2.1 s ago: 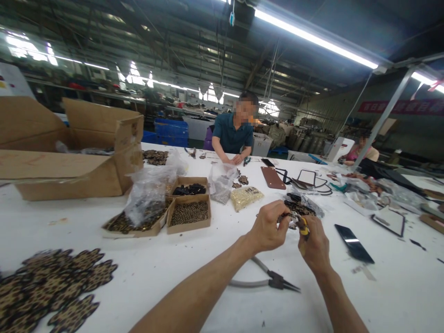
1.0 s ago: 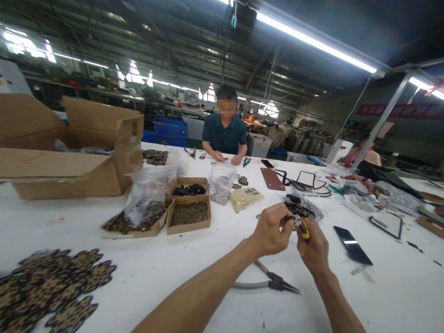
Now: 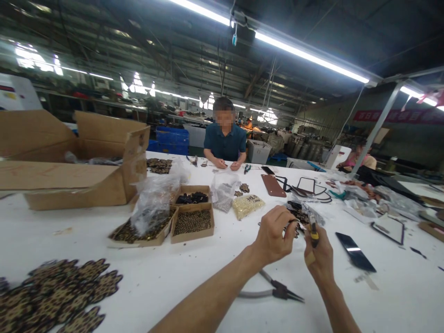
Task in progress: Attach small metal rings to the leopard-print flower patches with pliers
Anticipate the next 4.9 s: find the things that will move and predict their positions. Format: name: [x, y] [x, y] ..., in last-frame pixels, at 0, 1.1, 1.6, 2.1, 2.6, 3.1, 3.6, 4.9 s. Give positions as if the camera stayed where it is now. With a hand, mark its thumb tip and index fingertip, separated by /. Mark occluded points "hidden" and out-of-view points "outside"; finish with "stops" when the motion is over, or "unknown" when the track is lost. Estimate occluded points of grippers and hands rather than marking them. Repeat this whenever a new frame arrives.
yellow and black pliers: [314, 235] [317, 269] stops
leopard-print flower patch: [289, 226] [278, 250] [80, 320] hidden hidden hidden hidden hidden
leopard-print flower patch: hidden hidden hidden hidden hidden hidden [287, 226] [264, 243]
left hand: [296, 227]/[299, 225] [286, 236]/[286, 244] [110, 285]/[107, 275] [217, 259]/[218, 253] [255, 240]/[257, 238] [254, 240]/[254, 238] [252, 241]/[253, 240] [265, 242]/[262, 239]

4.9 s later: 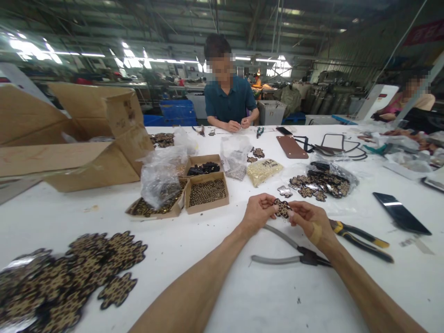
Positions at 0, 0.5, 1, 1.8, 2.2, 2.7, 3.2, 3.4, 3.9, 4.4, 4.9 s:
gray-handled ring pliers: [305, 255] [305, 255] [305, 255] [305, 255] [305, 255] [305, 255] [305, 255] [305, 255] [302, 251] [301, 249] [302, 227]
leopard-print flower patch: [282, 209] [274, 203] [273, 204] [271, 205] [268, 207] hidden hidden hidden hidden [262, 205] [262, 204]
left hand: [283, 209]/[279, 204] [277, 203]/[271, 196] [278, 204]/[272, 199] [278, 207]/[279, 202] [266, 208]/[270, 206] [287, 215]/[291, 214] [286, 213]/[289, 216] [284, 210]/[286, 213] [279, 207]/[280, 207] stops
right hand: [290, 212]/[289, 206] [304, 210]/[304, 207] [301, 214]/[297, 211] [291, 210]/[293, 205] [291, 213]/[293, 208] [290, 213]/[291, 208] [290, 211]/[291, 208] [299, 209]/[300, 203] [311, 260]/[306, 240] [312, 264]/[304, 245] [310, 239]/[309, 226]

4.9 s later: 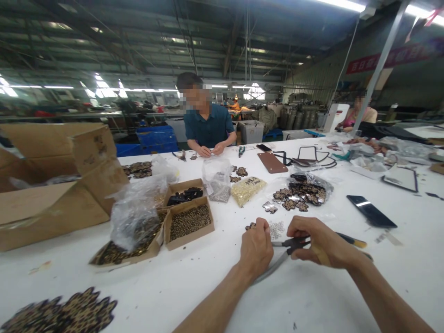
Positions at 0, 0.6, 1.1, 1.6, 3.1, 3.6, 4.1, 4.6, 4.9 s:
gray-handled ring pliers: [291, 244] [275, 222] [277, 216] [284, 224] [274, 235] [287, 218] [288, 214] [289, 224] [285, 229]
leopard-print flower patch: [250, 227] hidden hidden [259, 235] [256, 237] stops
small metal ring: hidden hidden hidden hidden [259, 220] [276, 197] [276, 200] [279, 204] [276, 203]
left hand: [267, 229]/[269, 229] [254, 218]/[254, 219] [262, 217]/[259, 219] [257, 216]/[254, 219] [262, 216]/[258, 218] [280, 192]/[274, 195] [279, 198]/[275, 198] [280, 203]/[276, 203] [276, 203]/[274, 202]
right hand: [299, 256]/[295, 243] [272, 242]/[272, 218] [274, 222]/[265, 222] [277, 228]/[270, 231] [283, 262]/[268, 235] [301, 243]/[286, 216] [304, 238]/[286, 212] [300, 250]/[281, 224] [298, 255]/[278, 230]

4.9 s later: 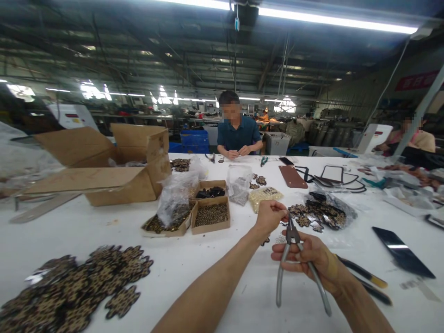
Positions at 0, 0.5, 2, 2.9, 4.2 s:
gray-handled ring pliers: [292, 237] [291, 236] [293, 234] [299, 228] [311, 242]
small metal ring: [288, 213] [287, 211] [291, 209] [296, 209] hidden
left hand: [287, 212]/[286, 211] [287, 214]/[287, 212] [290, 207]/[290, 208] [294, 215]/[301, 211] [327, 239]/[328, 228]
right hand: [299, 260]/[285, 235] [300, 261]/[283, 235] [294, 254]/[285, 231] [294, 234]/[293, 219] [304, 247]/[302, 232]

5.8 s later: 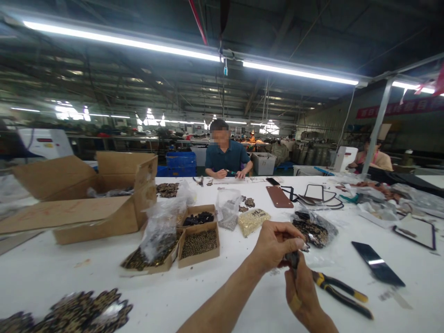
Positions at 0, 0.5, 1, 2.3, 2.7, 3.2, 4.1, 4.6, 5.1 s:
gray-handled ring pliers: [293, 260] [296, 257] [297, 254] [316, 251] [315, 251] [314, 251] [316, 244] stops
left hand: [307, 245]/[305, 242] [309, 245]/[308, 242] [308, 240]/[299, 228] [300, 284]/[291, 253] [296, 277]/[292, 258] [295, 279]/[292, 260] [303, 286]/[307, 271] [298, 289]/[318, 287] [299, 293]/[318, 286]
right hand: [290, 269]/[287, 255] [293, 270]/[291, 255] [292, 259]/[290, 252] [299, 250]/[303, 248] [296, 251]/[302, 250] [296, 251]/[301, 252] [307, 239]/[305, 247] stops

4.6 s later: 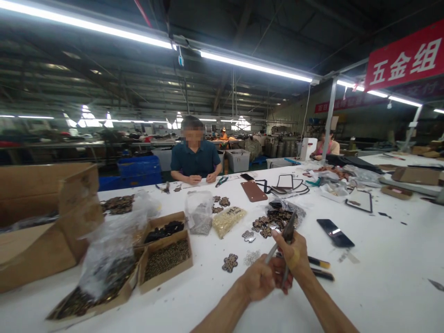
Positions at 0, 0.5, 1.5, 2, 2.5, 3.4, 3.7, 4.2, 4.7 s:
gray-handled ring pliers: [287, 236] [287, 237] [283, 241] [283, 242] [284, 238] [300, 244] stops
left hand: [272, 286]/[291, 278] [274, 289]/[291, 276] [285, 268]/[270, 244] [284, 267]/[271, 245] [284, 280]/[285, 256] [287, 304]/[307, 287] [289, 306]/[310, 291] [290, 306]/[313, 292] [292, 307]/[311, 284]
right hand: [275, 233]/[281, 241] [276, 234]/[281, 240] [264, 243]/[272, 245] [263, 244]/[272, 246] [273, 234]/[275, 233] [312, 219]/[308, 217] [311, 219]/[307, 218] [311, 220]/[308, 219] [310, 224]/[309, 219]

